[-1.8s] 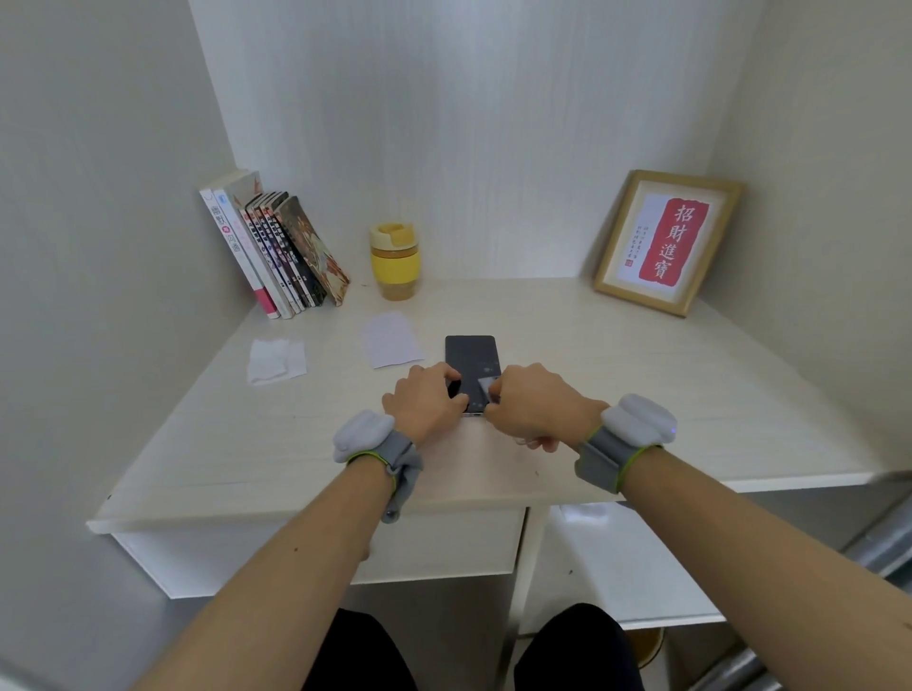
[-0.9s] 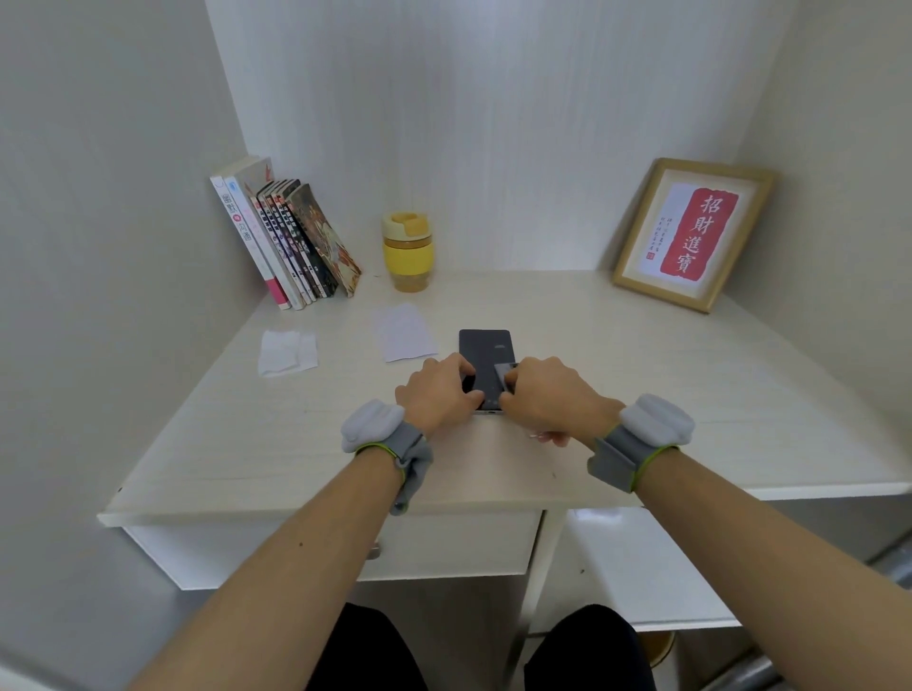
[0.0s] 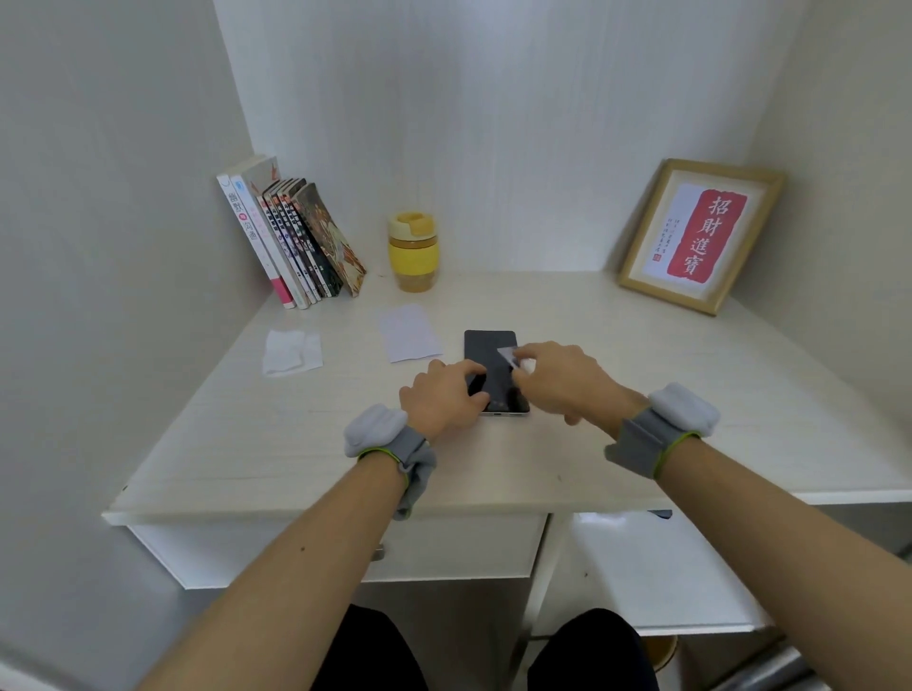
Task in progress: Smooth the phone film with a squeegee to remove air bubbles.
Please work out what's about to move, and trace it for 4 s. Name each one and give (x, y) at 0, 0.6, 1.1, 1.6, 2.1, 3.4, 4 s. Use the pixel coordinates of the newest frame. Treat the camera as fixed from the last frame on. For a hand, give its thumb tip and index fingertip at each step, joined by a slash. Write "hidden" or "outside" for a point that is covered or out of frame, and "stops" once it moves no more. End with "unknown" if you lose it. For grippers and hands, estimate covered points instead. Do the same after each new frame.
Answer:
clear plastic ruler: (536, 376) (518, 386) (512, 362) (530, 354) (530, 417) (509, 429) (502, 412)
left hand: (486, 390)/(482, 366) (486, 391)/(465, 366) (487, 391)/(465, 364) (483, 389)/(463, 363) (484, 402)/(459, 367) (460, 396)/(457, 374) (469, 403)/(453, 376)
right hand: (522, 365)/(513, 356) (507, 382)/(515, 389) (500, 356)/(507, 363) (521, 345)/(512, 336) (515, 408)/(509, 405) (487, 416)/(491, 408) (478, 402)/(489, 406)

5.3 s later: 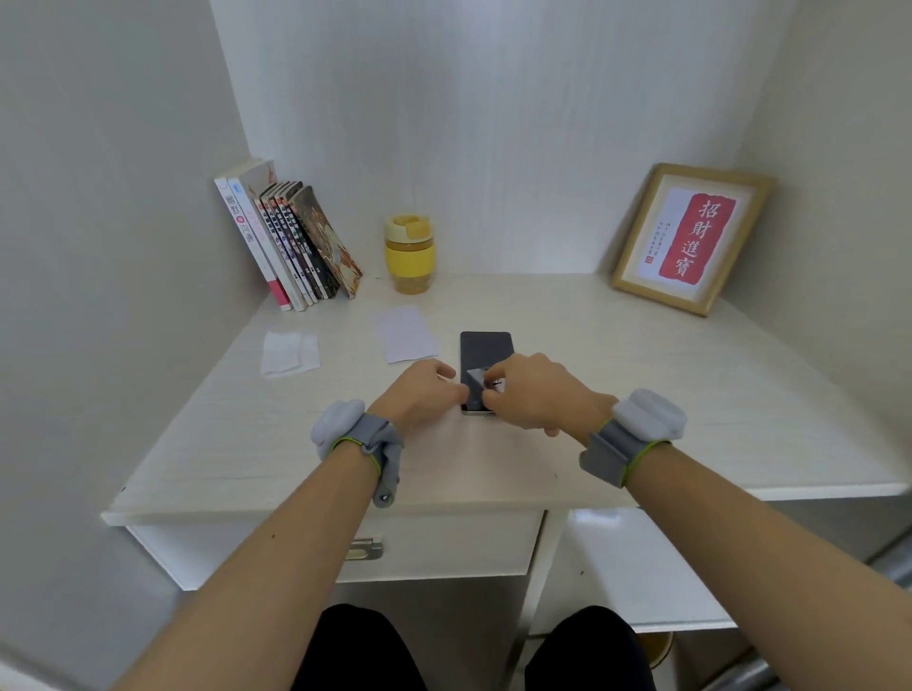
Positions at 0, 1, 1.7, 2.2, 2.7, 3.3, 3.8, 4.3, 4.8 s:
clear plastic ruler: (510, 396) (558, 401) (539, 407) (524, 391) (507, 387) (505, 383) (501, 358) (547, 375) (580, 390)
left hand: (467, 390)/(454, 372) (465, 379)/(477, 375) stops
right hand: (491, 387)/(489, 386) (540, 401)/(516, 383) (524, 400)/(526, 403) (513, 383)/(525, 392) (492, 376)/(507, 383) (493, 371)/(505, 377) (490, 342)/(498, 353) (524, 377)/(518, 362) (568, 393)/(542, 378)

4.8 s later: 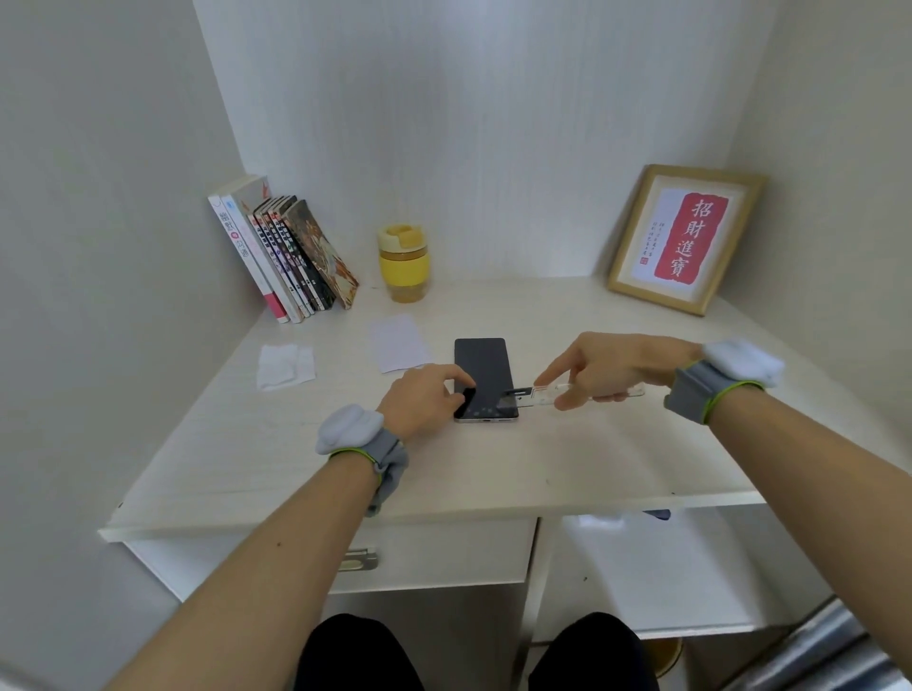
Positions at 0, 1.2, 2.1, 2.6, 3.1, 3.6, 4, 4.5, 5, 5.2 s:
clear plastic ruler: (573, 395) (542, 398) (549, 394) (554, 392) (540, 370) (512, 326) (507, 339) (508, 342) (507, 344) (505, 349)
left hand: (459, 392)/(473, 383) (440, 385)/(470, 385) (431, 388)/(471, 383) (431, 389)/(473, 383) (472, 356)/(477, 371) (483, 353)/(484, 361) (478, 385)/(486, 373) stops
right hand: (561, 398)/(535, 383) (532, 398)/(502, 385) (544, 396)/(515, 383) (549, 395)/(522, 382) (517, 379)/(495, 356) (503, 334)/(500, 347) (505, 349)/(507, 358) (506, 350)/(511, 360) (506, 351)/(511, 361) (505, 357)/(510, 365)

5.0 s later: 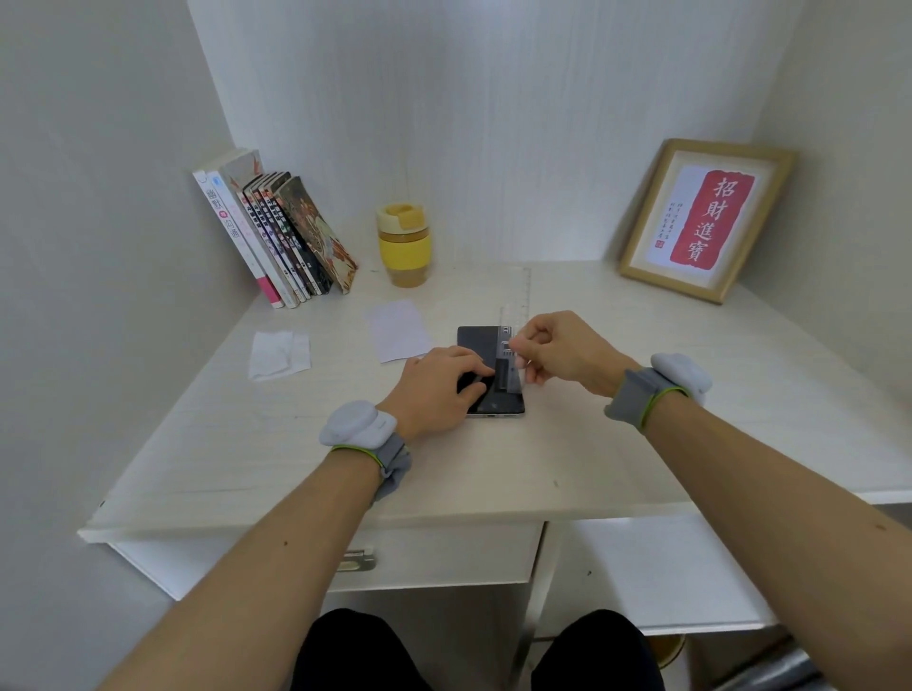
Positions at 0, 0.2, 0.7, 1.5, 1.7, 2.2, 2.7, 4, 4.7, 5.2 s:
clear plastic ruler: (513, 333) (510, 339) (509, 342) (507, 340) (502, 346) (493, 343) (484, 347) (482, 346) (545, 358) (542, 326)
left hand: (482, 379)/(492, 368) (482, 378)/(491, 367) (481, 379)/(490, 368) (470, 378)/(486, 367) (463, 375)/(488, 365) (453, 378)/(477, 357) (444, 379)/(459, 339) (432, 373)/(451, 337) (441, 358)/(439, 359) (450, 356)/(446, 368)
right hand: (511, 341)/(516, 351) (510, 348)/(515, 357) (508, 352)/(514, 361) (505, 349)/(508, 359) (498, 355)/(503, 365) (489, 352)/(494, 363) (480, 357)/(486, 367) (476, 352)/(480, 363) (559, 356)/(558, 368) (539, 326)/(534, 329)

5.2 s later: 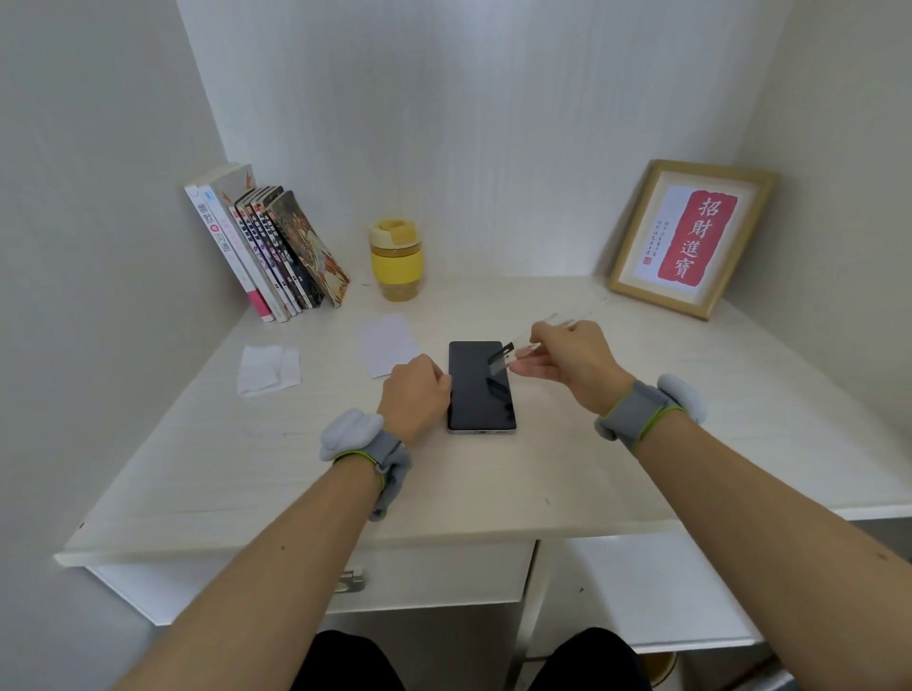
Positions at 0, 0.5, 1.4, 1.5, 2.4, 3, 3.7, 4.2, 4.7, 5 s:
clear plastic ruler: (533, 342) (501, 329) (510, 330) (505, 328) (508, 311) (502, 369) (485, 374) stops
left hand: (442, 371)/(438, 383) (448, 373)/(445, 376) (451, 372)/(445, 374) (450, 372)/(444, 374) (441, 322)/(457, 344) (425, 340)/(438, 359) (459, 401)/(446, 378) stops
right hand: (531, 342)/(525, 345) (484, 342)/(479, 343) (495, 340)/(490, 340) (491, 340)/(485, 342) (474, 320)/(472, 310) (488, 367)/(474, 359) (460, 375)/(454, 357) (454, 364)/(464, 367) (463, 365)/(467, 372) (465, 367)/(465, 370)

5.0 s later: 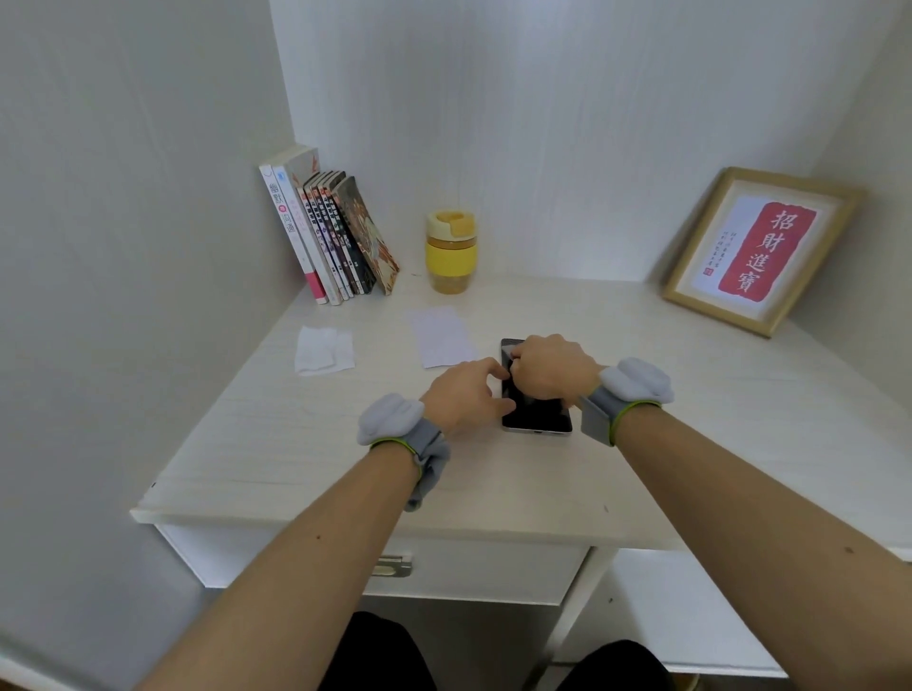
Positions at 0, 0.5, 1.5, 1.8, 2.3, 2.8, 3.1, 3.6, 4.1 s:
clear plastic ruler: (542, 373) (541, 387) (559, 378) (588, 400) (581, 382) (613, 381) (629, 392) (618, 395) (613, 398)
left hand: (514, 399)/(505, 372) (514, 399)/(507, 373) (512, 399)/(506, 373) (522, 394)/(504, 374) (531, 403)/(505, 371) (505, 382)/(500, 371) (483, 387)/(487, 371) (479, 388)/(477, 400) (480, 389)/(476, 405)
right hand: (521, 366)/(518, 369) (525, 382)/(521, 380) (544, 364)/(533, 362) (577, 392)/(560, 386) (569, 374)/(563, 377) (594, 358)/(603, 360) (609, 369)/(625, 367) (601, 369)/(617, 369) (598, 375)/(617, 377)

